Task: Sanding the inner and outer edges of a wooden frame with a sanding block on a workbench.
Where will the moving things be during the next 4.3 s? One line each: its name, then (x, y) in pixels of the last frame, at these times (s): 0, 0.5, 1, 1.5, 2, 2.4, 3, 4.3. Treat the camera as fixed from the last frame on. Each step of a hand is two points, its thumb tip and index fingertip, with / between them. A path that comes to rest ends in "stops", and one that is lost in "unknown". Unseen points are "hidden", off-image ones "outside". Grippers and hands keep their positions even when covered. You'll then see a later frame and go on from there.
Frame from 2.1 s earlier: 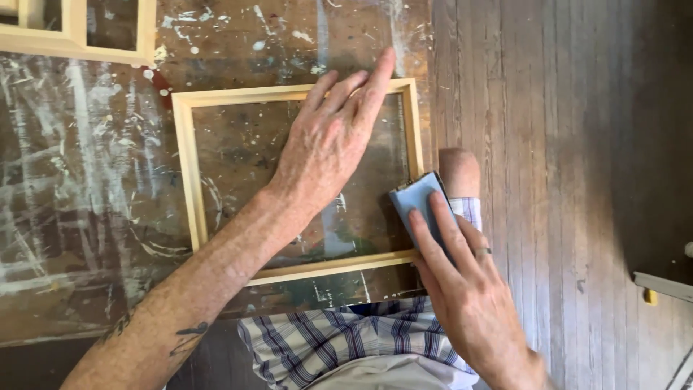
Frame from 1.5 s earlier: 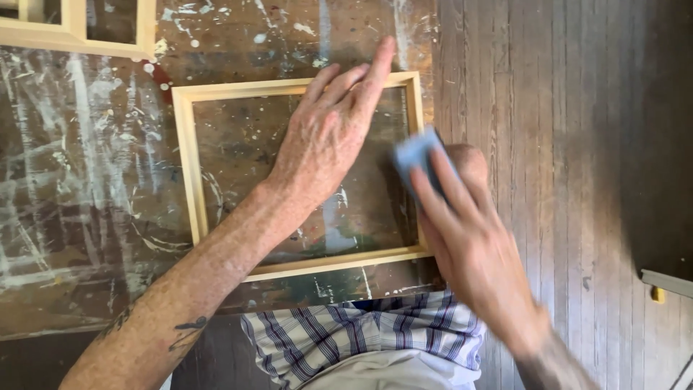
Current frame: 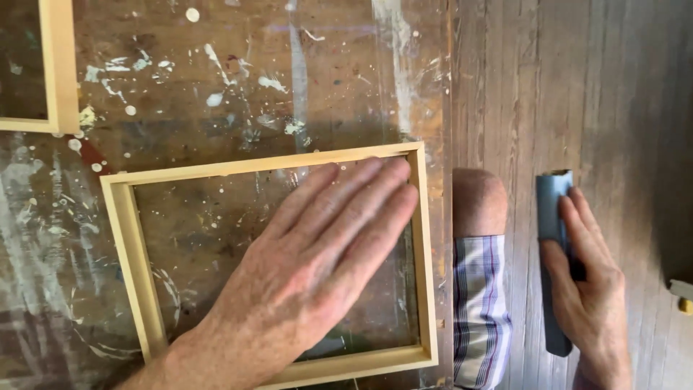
light wooden frame: (279, 271) (276, 268) (299, 280) (293, 280) (294, 284) (296, 274) stops
blue sanding block: (558, 260) (559, 279) (510, 263) (536, 241) (529, 272) (537, 234) (549, 236) (530, 231)
left hand: (366, 244)/(408, 190) outside/(430, 357) (358, 191)/(379, 162) (335, 183)/(376, 161) (337, 182)/(377, 163) (338, 181)/(375, 158) stops
right hand: (548, 246)/(568, 197) (547, 274)/(562, 225) (484, 283)/(457, 246) (519, 266)/(463, 248) (525, 281)/(464, 272) (514, 267)/(460, 243) (523, 267)/(467, 248) (503, 267)/(452, 251)

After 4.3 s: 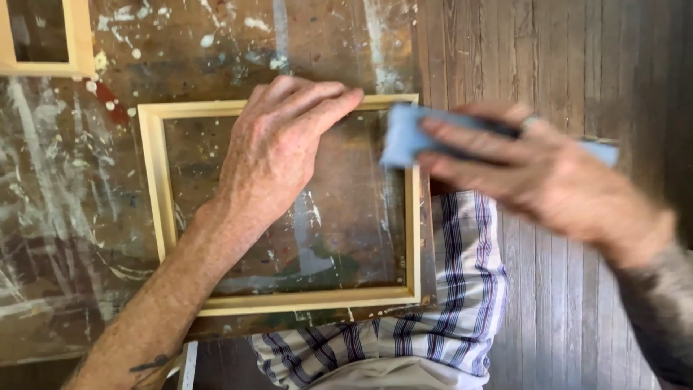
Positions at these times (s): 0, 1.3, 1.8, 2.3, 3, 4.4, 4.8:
light wooden frame: (286, 205) (282, 208) (294, 203) (299, 170) (298, 143) (310, 139) (311, 146)
blue sanding block: (498, 148) (580, 254) (593, 275) (546, 210) (424, 219) (417, 109) (423, 152)
left hand: (320, 122)/(350, 92) (367, 214)/(411, 183) (377, 145)/(410, 149) (271, 60)/(270, 14) (317, 15)/(311, 10) (326, 19)/(320, 9) (328, 19)/(324, 10)
right hand: (480, 192)/(426, 170) (562, 273)/(562, 232) (569, 289)/(574, 251) (510, 213)/(523, 152) (397, 220)/(384, 169) (384, 111)/(375, 49) (396, 141)/(384, 86)

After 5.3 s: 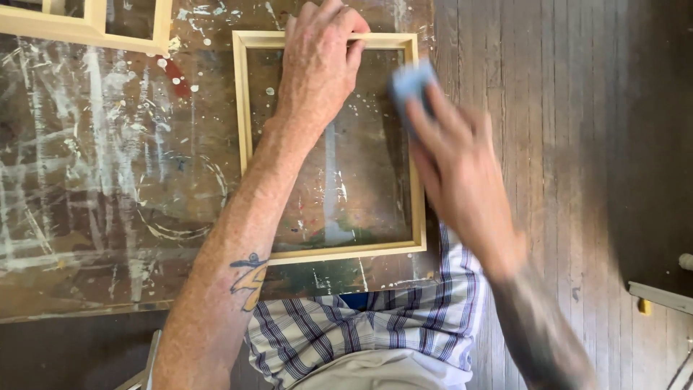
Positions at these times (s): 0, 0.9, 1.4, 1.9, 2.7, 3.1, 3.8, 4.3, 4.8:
blue sanding block: (439, 157) (445, 203) (442, 193) (453, 214) (457, 188) (437, 124) (440, 211) (444, 194) (443, 122)
right hand: (419, 147)/(413, 100) (417, 186)/(418, 136) (417, 185)/(417, 135) (421, 213)/(416, 162) (428, 196)/(419, 146) (409, 119)/(415, 65) (411, 190)/(417, 138) (412, 175)/(413, 126) (414, 110)/(419, 60)

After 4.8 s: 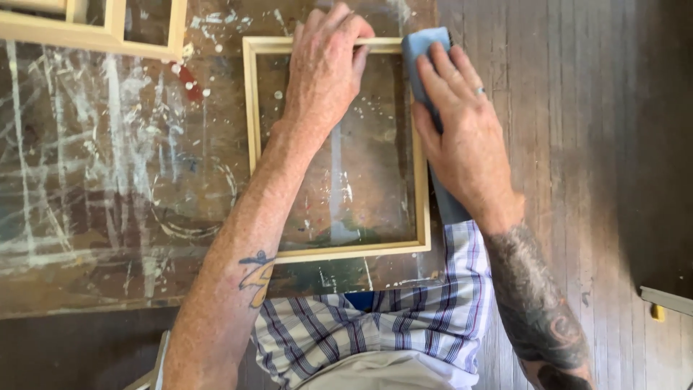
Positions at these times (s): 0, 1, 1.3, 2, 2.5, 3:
blue sanding block: (444, 125) (438, 130) (445, 185) (438, 141) (447, 188) (450, 201)
right hand: (416, 113)/(420, 65) (412, 120)/(416, 70) (414, 166)/(416, 116) (410, 134)/(415, 82) (414, 179)/(415, 127) (419, 198)/(418, 146)

